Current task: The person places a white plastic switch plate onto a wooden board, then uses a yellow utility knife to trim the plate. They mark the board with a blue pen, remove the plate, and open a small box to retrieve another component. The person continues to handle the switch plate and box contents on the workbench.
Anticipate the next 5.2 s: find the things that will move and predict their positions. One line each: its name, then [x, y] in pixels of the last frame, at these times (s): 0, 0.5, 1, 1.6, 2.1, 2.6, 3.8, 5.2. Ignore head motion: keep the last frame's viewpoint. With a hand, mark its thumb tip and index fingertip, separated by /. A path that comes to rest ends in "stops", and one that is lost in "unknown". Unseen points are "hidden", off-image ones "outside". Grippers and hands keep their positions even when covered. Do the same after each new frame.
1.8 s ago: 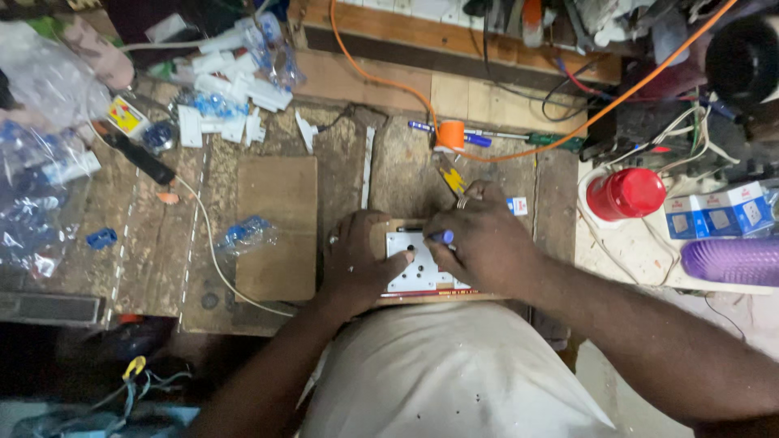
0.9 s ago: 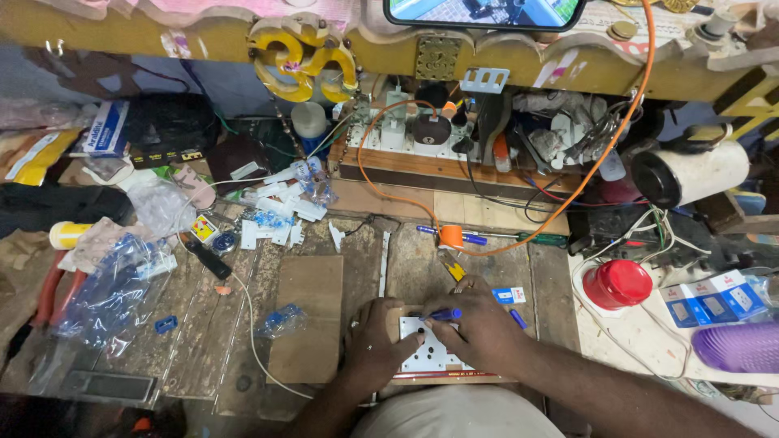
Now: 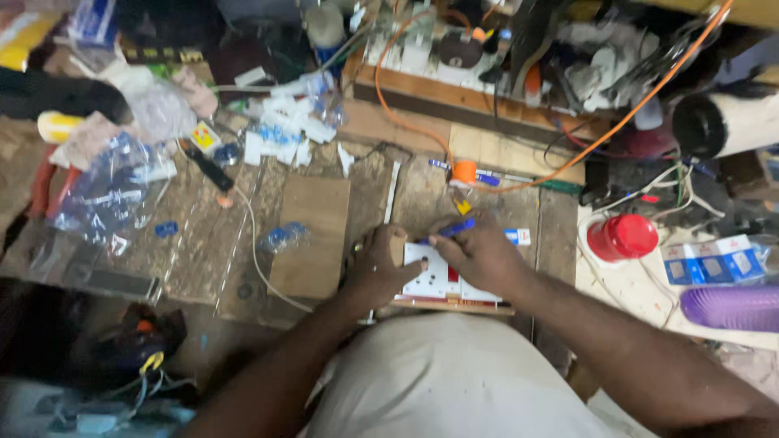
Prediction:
blue pen: [453, 229] [428, 238] [450, 230] [465, 225] [528, 291] [617, 301] [636, 315] [719, 418]
blue pen cap: [520, 260] [520, 260] [520, 260] [520, 260] [520, 260] [520, 260] [549, 263] [517, 314]
white socket plate: [425, 270] [419, 273] [429, 275] [440, 283] [431, 293] [442, 294] [484, 294] [484, 294]
left hand: [422, 270]/[398, 233] [422, 269]/[395, 227] [425, 267]/[399, 227] [430, 271]/[404, 233] [429, 281]/[397, 235] [437, 278]/[405, 235] [448, 269]/[435, 249] [505, 303]/[500, 313]
right hand: [433, 242]/[435, 242] [421, 247]/[421, 247] [427, 249]/[420, 240] [425, 247]/[428, 243] [493, 268]/[487, 253] [568, 275]/[565, 258] [563, 285]/[576, 273] [567, 346]/[529, 325]

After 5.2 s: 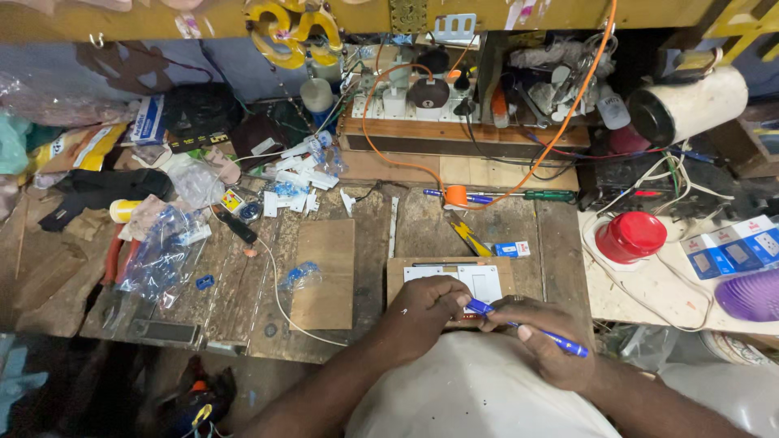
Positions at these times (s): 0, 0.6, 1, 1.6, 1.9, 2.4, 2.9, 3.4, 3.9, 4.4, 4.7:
blue pen: [548, 337] [531, 273] stops
blue pen cap: [480, 308] [535, 249] stops
red and white flat blade strip: [456, 316] [456, 316] [456, 316] [467, 330] [419, 246] [366, 231] [398, 284] stops
short dark pencil: [441, 264] [441, 264] [444, 264] [443, 255] [450, 238] [390, 259] [331, 280] stops
white socket plate: [422, 274] [428, 289] [432, 291] [428, 294] [428, 294] [428, 294] [425, 292] [425, 297] [425, 302] [434, 293] [429, 292]
white module with red indicator: [450, 273] [450, 273] [450, 273] [450, 273] [450, 273] [450, 273] [450, 273] [449, 286] [449, 247] [504, 230] [488, 221]
white square switch: [481, 283] [481, 283] [481, 283] [481, 283] [481, 283] [472, 286] [483, 279] [527, 226] [523, 223] [532, 219] [532, 219]
left hand: [462, 298]/[464, 309] [421, 296]/[417, 270] [428, 303]/[423, 288] [437, 332]/[433, 327] [421, 284]/[415, 284] [370, 262]/[363, 243] [429, 294]/[418, 255] [451, 324]/[459, 294] [453, 274]/[453, 242] [443, 339]/[452, 291] [438, 332]/[447, 294]
right hand: [523, 330]/[493, 317] [550, 295]/[536, 264] [475, 271]/[463, 260] [464, 263]/[448, 252] [475, 263]/[471, 245] [460, 306]/[450, 265] [486, 312]/[478, 261] [509, 237]/[510, 201] [509, 251]/[508, 227] [495, 248]/[500, 213] [494, 245]/[500, 217]

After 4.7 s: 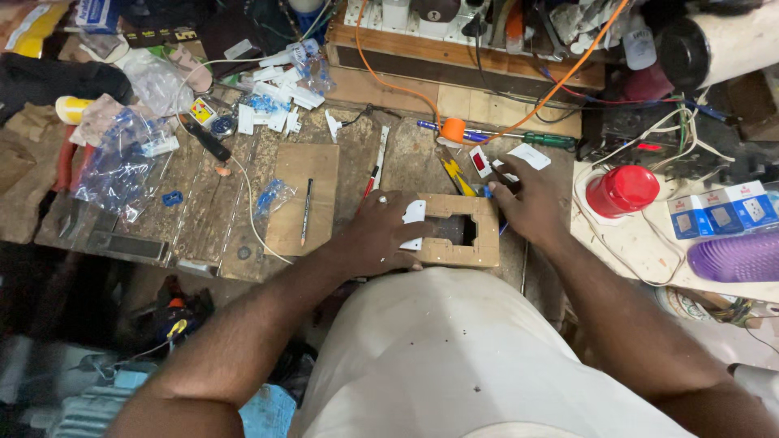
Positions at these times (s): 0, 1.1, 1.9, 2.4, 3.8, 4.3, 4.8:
white socket plate: [413, 225] [422, 152] [423, 159] [416, 158] stops
blue and white socket carton: [751, 204] [751, 204] [751, 204] hidden [474, 231] [456, 230] [441, 237]
left hand: [417, 266]/[431, 228] [434, 137]/[436, 119] [441, 148]/[429, 118] [377, 163]/[362, 130] [463, 225]/[473, 193] [439, 239]/[441, 206] [418, 234]/[440, 207]
right hand: [488, 181]/[499, 151] [595, 211]/[606, 191] [687, 176]/[709, 158] [770, 183]/outside [491, 264]/[498, 202] [453, 268]/[451, 206] [462, 268]/[461, 199]

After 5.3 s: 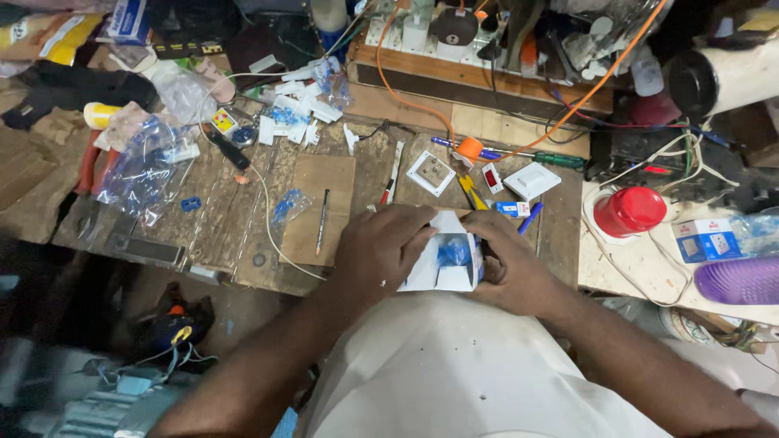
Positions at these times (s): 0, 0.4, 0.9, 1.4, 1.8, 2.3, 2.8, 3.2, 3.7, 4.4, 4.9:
white socket plate: [431, 173] [431, 173] [431, 173] [431, 173] [431, 173] [431, 173] [431, 173] [431, 173] [431, 173] [421, 167] [442, 197]
blue and white socket carton: [448, 258] [449, 247] [454, 256] [453, 244] [443, 263] [417, 236] [408, 207] [403, 214] [384, 207] [364, 209] [399, 199]
small blue plastic packet: [453, 252] [449, 242] [448, 251] [451, 246] [444, 261] [416, 233] [403, 223] [392, 214] [378, 203] [359, 204] [400, 197]
left hand: [438, 239]/[432, 211] [443, 261]/[436, 209] [436, 271]/[431, 264] [443, 262]/[430, 268] [454, 325]/[440, 212] [440, 269]/[405, 197] [445, 246]/[425, 199] [423, 246]/[425, 215] [412, 215]/[361, 184] [397, 219]/[335, 185] [417, 210]/[387, 171]
right hand: [460, 288]/[461, 227] [453, 289]/[462, 217] [449, 292]/[455, 222] [453, 280]/[467, 213] [448, 291]/[453, 223] [453, 261]/[441, 200] [415, 281]/[426, 210] [413, 275]/[409, 252] [437, 231]/[431, 192] [410, 191]/[406, 143] [451, 235]/[427, 190]

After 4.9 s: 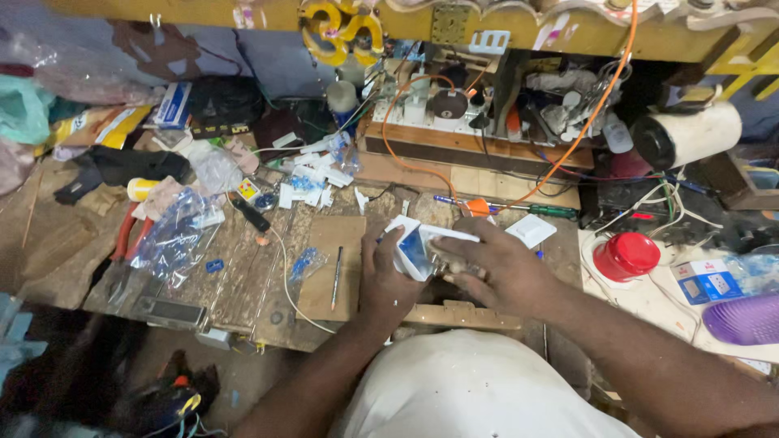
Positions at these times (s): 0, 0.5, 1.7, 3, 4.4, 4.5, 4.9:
white socket plate: [448, 248] [444, 265] [463, 271] [478, 305] [462, 304] [465, 299] [514, 277]
blue and white socket carton: [413, 249] [426, 275] [422, 274] [439, 306] [437, 305] [437, 301] [426, 280]
left hand: [428, 259]/[402, 226] [437, 287]/[427, 243] [420, 270]/[433, 271] [428, 274]/[443, 310] [420, 278]/[442, 307] [419, 277]/[440, 307] [399, 259]/[426, 282]
right hand: [460, 278]/[436, 240] [444, 288]/[445, 226] [477, 291]/[468, 251] [485, 312]/[489, 286] [467, 321]/[450, 288] [478, 313]/[464, 281] [535, 278]/[526, 253]

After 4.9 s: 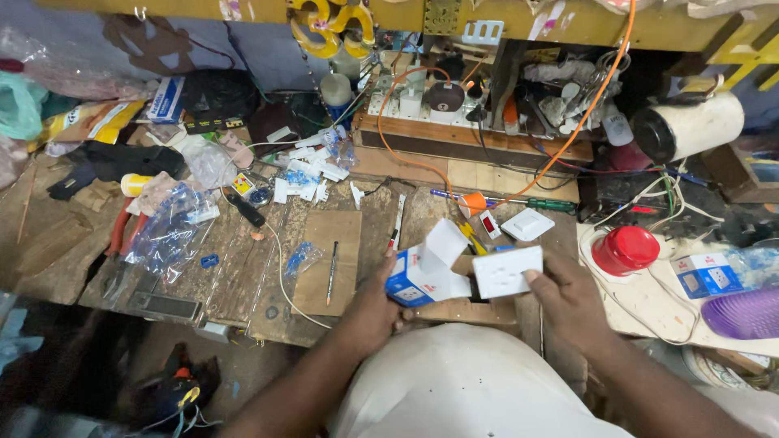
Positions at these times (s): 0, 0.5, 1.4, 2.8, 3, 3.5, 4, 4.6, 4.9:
white socket plate: [508, 271] [489, 281] hidden [484, 287] [484, 290] [523, 271] [468, 278] [458, 291] hidden
blue and white socket carton: [417, 275] [397, 266] [454, 305] [415, 258] [415, 254] [418, 259] [430, 279] [427, 291] [430, 294]
small blue plastic packet: hidden [397, 265] hidden [479, 282] [479, 287] [518, 253] [456, 261] hidden hidden
left hand: [390, 253]/[419, 276] [363, 244]/[396, 257] [448, 276]/[454, 314] [389, 238]/[411, 257] [390, 235]/[413, 251] [392, 240]/[418, 260] [417, 258]/[438, 280] [412, 271]/[439, 287] [412, 274]/[439, 287]
right hand: [528, 272]/[520, 247] [505, 311]/[500, 290] [496, 319]/[502, 316] [488, 322]/[480, 270] [496, 326]/[470, 277] [521, 293]/[525, 252] [477, 293]/[468, 257] [460, 316]/[453, 286] [467, 312]/[458, 292]

